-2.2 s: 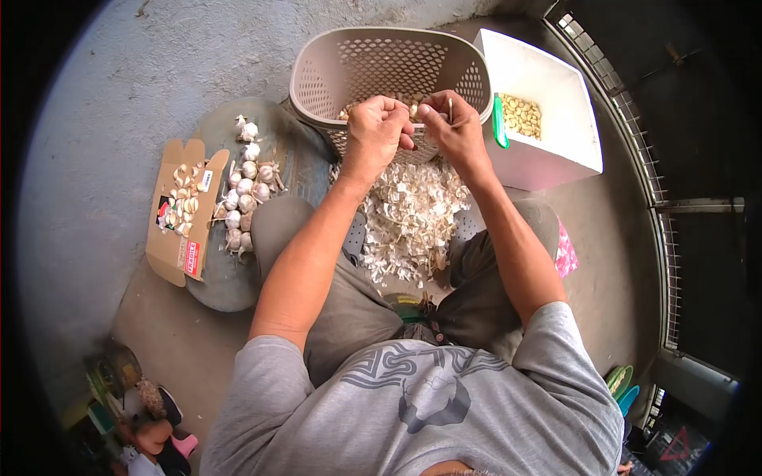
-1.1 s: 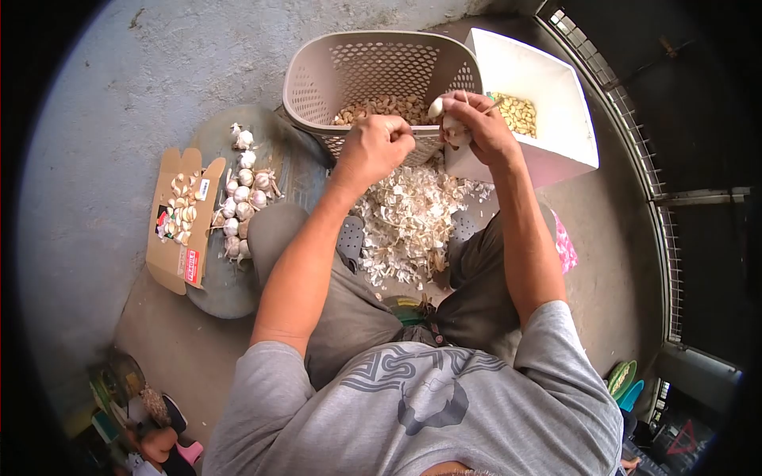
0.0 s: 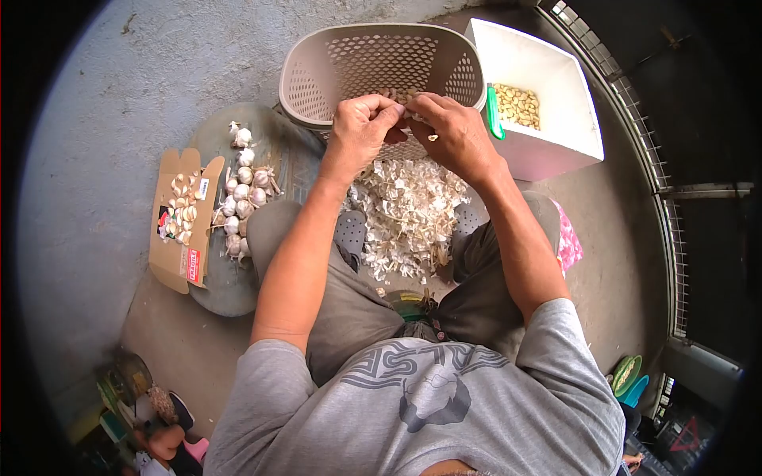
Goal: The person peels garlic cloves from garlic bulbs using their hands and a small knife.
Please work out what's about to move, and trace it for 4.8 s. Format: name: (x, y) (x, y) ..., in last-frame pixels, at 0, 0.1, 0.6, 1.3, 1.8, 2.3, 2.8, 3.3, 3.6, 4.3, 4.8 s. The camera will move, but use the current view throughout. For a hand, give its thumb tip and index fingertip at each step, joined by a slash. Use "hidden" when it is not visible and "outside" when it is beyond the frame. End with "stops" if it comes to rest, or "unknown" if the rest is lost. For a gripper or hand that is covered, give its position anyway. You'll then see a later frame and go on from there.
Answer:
garlic bulb with dry stem: hidden hidden (431, 136) (444, 127) (425, 112) (420, 110) (399, 114) (378, 119) hidden hidden hidden
left hand: (401, 107)/(405, 112) (401, 108)/(407, 113) (399, 109)/(397, 118) (406, 165)/(404, 166) (427, 117)/(415, 98) (411, 103)/(409, 99) (389, 88)/(403, 104) (378, 92)/(391, 104) (380, 92)/(388, 103) (396, 98)/(400, 108) (405, 108)/(406, 120)
right hand: (416, 127)/(414, 109) (416, 128)/(415, 110) (407, 116)/(409, 117) (432, 99)/(425, 102) (442, 79)/(411, 87) (422, 95)/(413, 91) (391, 122)/(410, 95) (382, 116)/(397, 114) (407, 87)/(403, 105) (400, 103)/(408, 91) (432, 85)/(416, 102)

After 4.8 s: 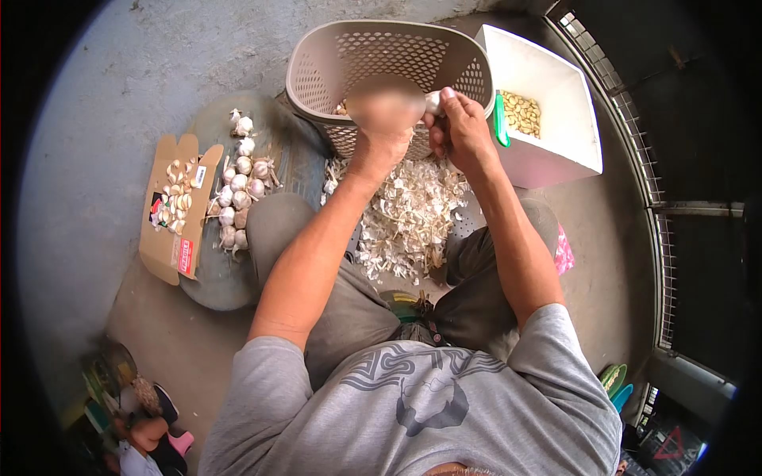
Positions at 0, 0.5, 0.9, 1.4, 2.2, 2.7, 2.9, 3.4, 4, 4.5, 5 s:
garlic bulb with dry stem: hidden hidden (397, 122) (400, 126) (393, 126) (396, 134) (407, 138) stops
plump garlic clove: (433, 102) (433, 104) (431, 111) (429, 114) (426, 109) (426, 114) (436, 107) (426, 115) (441, 110) (434, 116) (432, 119)
left hand: (421, 109)/(420, 121) (427, 107)/(426, 111) (418, 112)/(419, 114) (417, 113)/(414, 116) (413, 111)/(412, 117) (419, 109)/(417, 114) (426, 133)/(421, 135) (420, 117)/(420, 123) (412, 122)/(412, 124) (421, 118)/(418, 126) (422, 116)/(420, 122)
right hand: (448, 88)/(430, 103) (434, 114)/(427, 91) (430, 124)/(423, 99) (428, 123)/(422, 102) (432, 107)/(417, 98) (427, 118)/(420, 103) (442, 107)/(428, 99) (424, 127)/(420, 105) (438, 118)/(430, 97) (435, 124)/(426, 106) (435, 124)/(425, 105)

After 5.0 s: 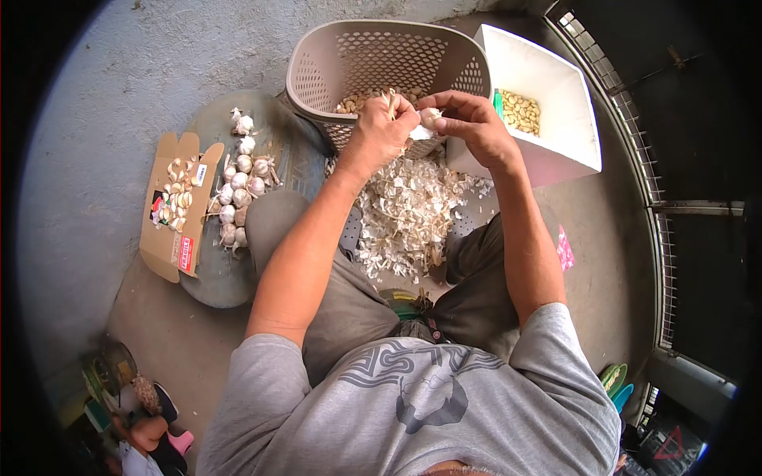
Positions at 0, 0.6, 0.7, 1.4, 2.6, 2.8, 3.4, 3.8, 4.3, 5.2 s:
garlic bulb with dry stem: (401, 133) (405, 138) (401, 136) (401, 133) (410, 139) (412, 140) (413, 147) (412, 141) (406, 142) (403, 135)
plump garlic clove: (430, 117) (438, 108) (433, 111) (437, 106) (437, 109) (436, 109) (442, 103) (435, 111) (429, 111) (429, 106)
left hand: (421, 114)/(418, 119) (431, 122)/(424, 125) (427, 116)/(422, 117) (419, 114)/(416, 115) (430, 124)/(421, 105) (430, 123)/(422, 117) (424, 138)/(417, 139) (436, 118)/(423, 110) (429, 117)/(425, 112) (417, 103)/(420, 105)
right hand: (433, 121)/(423, 103) (439, 117)/(432, 95) (433, 120)/(428, 98) (436, 116)/(430, 93) (444, 110)/(431, 97) (442, 111)/(430, 96) (453, 102)/(437, 89) (434, 103)/(429, 105) (428, 100)/(431, 108) (438, 96)/(436, 104)

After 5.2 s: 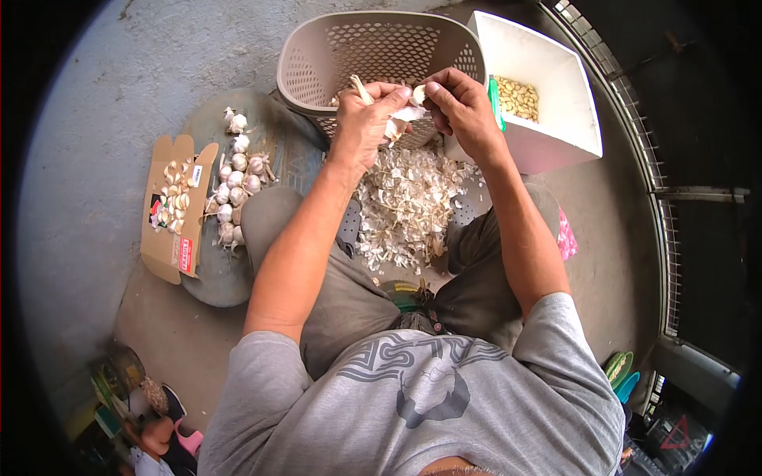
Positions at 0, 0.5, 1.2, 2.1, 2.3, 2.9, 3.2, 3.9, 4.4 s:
garlic bulb with dry stem: (394, 125) (397, 128) (397, 131) (391, 144) (392, 144) (401, 128) (404, 125) (397, 122) (389, 125)
plump garlic clove: (419, 94) (417, 95) (419, 96) (405, 110) (402, 112) (412, 93) (416, 90) (411, 89) (411, 97)
right hand: (428, 83)/(426, 92) (420, 96)/(418, 89) (413, 102)/(413, 88) (398, 116)/(405, 106) (399, 112)/(406, 105) (421, 81)/(417, 99) (425, 78)/(415, 96) (410, 91)/(412, 88) (414, 103)/(415, 90)

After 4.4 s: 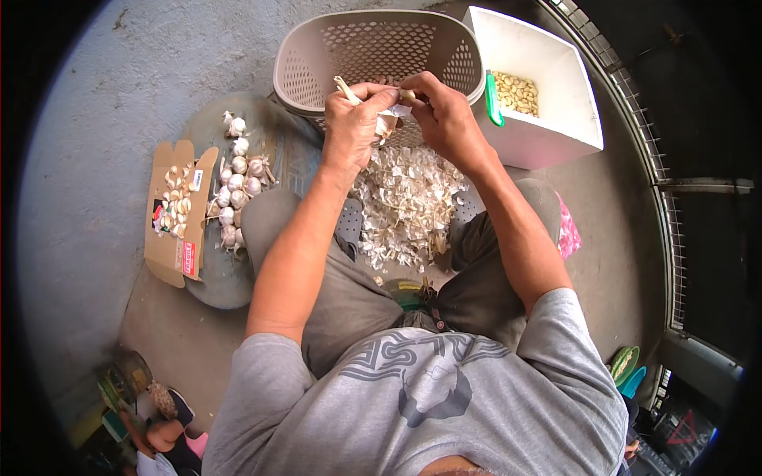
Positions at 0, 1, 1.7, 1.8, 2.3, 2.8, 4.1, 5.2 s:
garlic bulb with dry stem: (385, 124) (399, 135) (396, 126) (395, 124) (393, 125) (395, 128) (387, 130) (403, 138)
plump garlic clove: (406, 95) (425, 81) (405, 102) (404, 102) (415, 91) (404, 102) (405, 106) (433, 73)
left hand: (392, 89)/(396, 90) (409, 132)/(406, 138) (398, 100)/(397, 103) (395, 98)/(395, 102) (402, 96)/(401, 100) (397, 102)/(395, 105) (398, 109)/(393, 109) (413, 124)/(401, 131)
right hand: (409, 101)/(409, 88) (431, 76)/(426, 71) (407, 109)/(406, 98) (406, 109)/(406, 101) (418, 95)/(414, 87) (413, 105)/(405, 94) (407, 112)/(404, 100) (442, 67)/(432, 78)

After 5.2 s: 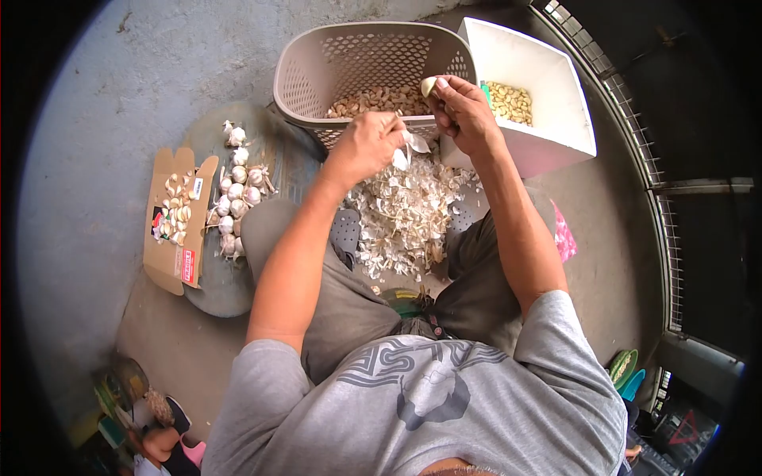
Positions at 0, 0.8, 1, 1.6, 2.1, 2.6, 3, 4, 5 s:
garlic bulb with dry stem: (400, 149) (390, 137) (387, 140) (386, 137) (388, 138) (404, 138) (392, 131) stops
plump garlic clove: (429, 86) (403, 106) (404, 112) (490, 61) hidden hidden hidden hidden hidden
slender yellowish garlic clove: hidden hidden hidden (397, 106) (414, 103) (420, 109) (409, 102) (416, 97) (408, 105)
left hand: (409, 135)/(398, 142) (406, 111)/(401, 109) (400, 107)/(400, 111) (393, 104)/(397, 107) (401, 103)/(404, 113) (423, 119)/(414, 112) (399, 98)/(404, 104) (399, 108)/(399, 116) (398, 106)/(401, 112)
right hand: (438, 80)/(428, 90) (409, 108)/(392, 100) (402, 111)/(390, 100) (504, 63)/(487, 55) (412, 108)/(410, 106) (457, 70)/(415, 70) (412, 100)/(403, 91) (422, 97)/(421, 92) (413, 103)/(412, 102)

